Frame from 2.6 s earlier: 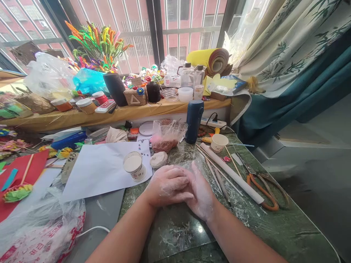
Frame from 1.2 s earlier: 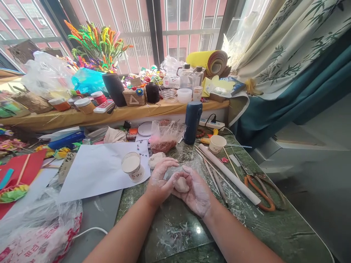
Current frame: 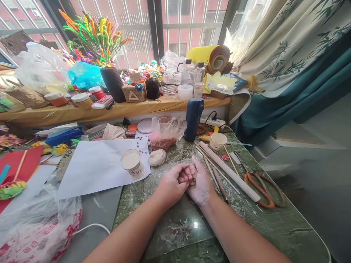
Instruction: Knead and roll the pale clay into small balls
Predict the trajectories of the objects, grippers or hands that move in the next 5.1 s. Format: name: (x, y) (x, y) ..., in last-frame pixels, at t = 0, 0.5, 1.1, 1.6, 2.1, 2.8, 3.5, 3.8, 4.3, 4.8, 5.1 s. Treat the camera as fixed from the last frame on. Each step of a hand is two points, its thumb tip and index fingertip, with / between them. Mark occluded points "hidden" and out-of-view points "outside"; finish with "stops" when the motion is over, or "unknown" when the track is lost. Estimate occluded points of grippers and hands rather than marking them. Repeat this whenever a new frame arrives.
pale clay lump: (191, 179) (187, 178) (191, 180) (185, 177) (178, 175) (190, 174) (192, 178) (188, 185) (180, 178) (159, 168) (157, 163)
left hand: (188, 184)/(192, 168) (196, 181)/(189, 168) (198, 183)/(192, 167) (195, 181)/(191, 166) (184, 170)/(182, 161) (184, 168)/(183, 159) (193, 182)/(190, 162) (179, 171)/(188, 165) (173, 168)/(182, 167) (164, 163)/(171, 169) (157, 154)/(159, 173)
right hand: (195, 155)/(195, 174) (192, 160)/(182, 165) (192, 160)/(192, 179) (197, 156)/(194, 177) (183, 166)/(179, 162) (195, 159)/(188, 162) (189, 160)/(188, 174) (183, 164)/(185, 186) (186, 162)/(175, 174) (188, 164)/(170, 173) (186, 162)/(178, 172)

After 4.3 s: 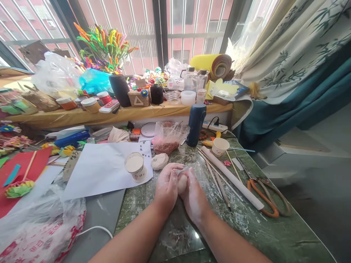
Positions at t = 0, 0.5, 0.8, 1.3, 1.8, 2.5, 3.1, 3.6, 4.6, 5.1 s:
pale clay lump: (182, 183) (163, 171) (161, 166) (196, 182) (185, 176) (190, 184) (195, 191) (195, 187) (195, 178) (189, 185)
left hand: (176, 172)/(185, 172) (167, 167)/(173, 173) (160, 158)/(162, 177) (191, 195)/(197, 179) (178, 175)/(181, 169) (186, 180)/(183, 182) (183, 183)/(188, 176) (181, 180)/(181, 180) (195, 196)/(198, 182) (185, 181)/(188, 173)
right hand: (188, 167)/(178, 179) (191, 168)/(173, 177) (188, 166)/(180, 176) (198, 162)/(194, 172) (195, 162)/(186, 172) (189, 165)/(178, 168) (199, 161)/(198, 185) (190, 165)/(168, 168) (201, 163)/(195, 169) (190, 163)/(184, 176)

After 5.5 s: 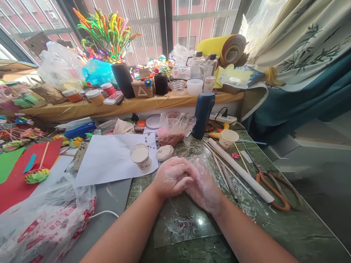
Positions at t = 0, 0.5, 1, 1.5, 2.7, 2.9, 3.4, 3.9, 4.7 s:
pale clay lump: (194, 177) (193, 178) (192, 179) (203, 178) (179, 166) (196, 170) hidden hidden (185, 161)
left hand: (193, 180)/(192, 178) (190, 167)/(186, 177) (177, 160)/(183, 155) (155, 145)/(176, 143) (188, 164)/(183, 154) (203, 187)/(203, 161) (213, 202)/(204, 158) (211, 203)/(202, 159) (191, 169)/(189, 158)
right hand: (196, 157)/(174, 158) (197, 158)/(174, 158) (197, 156)/(190, 164) (201, 156)/(204, 176) (192, 159)/(179, 158) (202, 152)/(189, 156) (201, 153)/(192, 165) unknown

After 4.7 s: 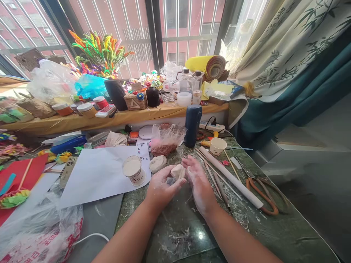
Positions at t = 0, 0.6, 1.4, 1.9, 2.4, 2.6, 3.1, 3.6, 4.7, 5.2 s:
pale clay lump: (178, 172) (183, 184) (179, 190) (169, 186) (178, 186) (180, 180) (179, 180) (186, 185) (183, 178) (184, 187)
left hand: (184, 180)/(182, 169) (189, 221)/(187, 166) (193, 221)/(193, 186) (185, 191)/(181, 186) (192, 201)/(186, 181) (192, 196)/(182, 164) (178, 184)/(183, 171) (171, 204)/(191, 174) (189, 191)/(186, 173) (194, 207)/(183, 185)
right hand: (190, 167)/(187, 157) (178, 181)/(181, 198) (176, 183)/(173, 199) (185, 179)/(167, 198) (186, 171)/(172, 189) (190, 166)/(177, 181) (177, 185)/(170, 180) (182, 186)/(178, 194) (190, 167)/(173, 178) (186, 188)/(174, 186)

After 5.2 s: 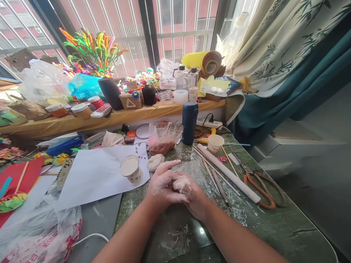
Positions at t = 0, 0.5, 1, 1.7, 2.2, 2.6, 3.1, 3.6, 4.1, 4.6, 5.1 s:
pale clay lump: (182, 185) (182, 178) (185, 185) hidden hidden (180, 188) (189, 198) (169, 180) (153, 167) (190, 191) (172, 181)
left hand: (191, 204)/(181, 183) (188, 203)/(187, 169) (197, 225)/(186, 163) (166, 195)/(180, 188) (159, 172)/(169, 188) (168, 181)/(179, 175) (164, 169)/(174, 173) (168, 169)/(172, 164) (163, 161)/(163, 156) (165, 168)/(174, 162) (180, 181)/(184, 173)
right hand: (182, 186)/(172, 184) (185, 171)/(179, 186) (180, 174)/(184, 189) (168, 189)/(160, 195) (176, 173)/(165, 182) (186, 165)/(178, 176) (183, 168)/(188, 186) (188, 168)/(175, 162) (182, 168)/(175, 167) (196, 162)/(192, 186) (194, 159)/(176, 165)

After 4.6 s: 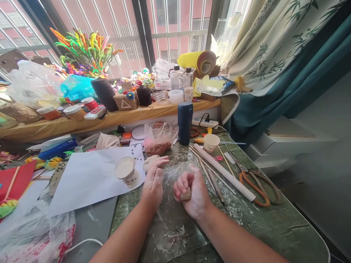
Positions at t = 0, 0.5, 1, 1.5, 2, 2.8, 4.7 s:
pale clay lump: (185, 192) (167, 183) (151, 174) (190, 186) hidden hidden (182, 200)
left hand: (160, 169)/(169, 163) (176, 182)/(180, 174) (146, 164)/(155, 178) (169, 174)/(174, 167) (171, 177)/(176, 171) (190, 199)/(187, 182) unknown
right hand: (192, 163)/(188, 187) (189, 160)/(172, 166) (176, 169)/(162, 175) (198, 159)/(190, 176) (188, 159)/(172, 163) (186, 161)/(175, 167) (189, 212)/(178, 199)

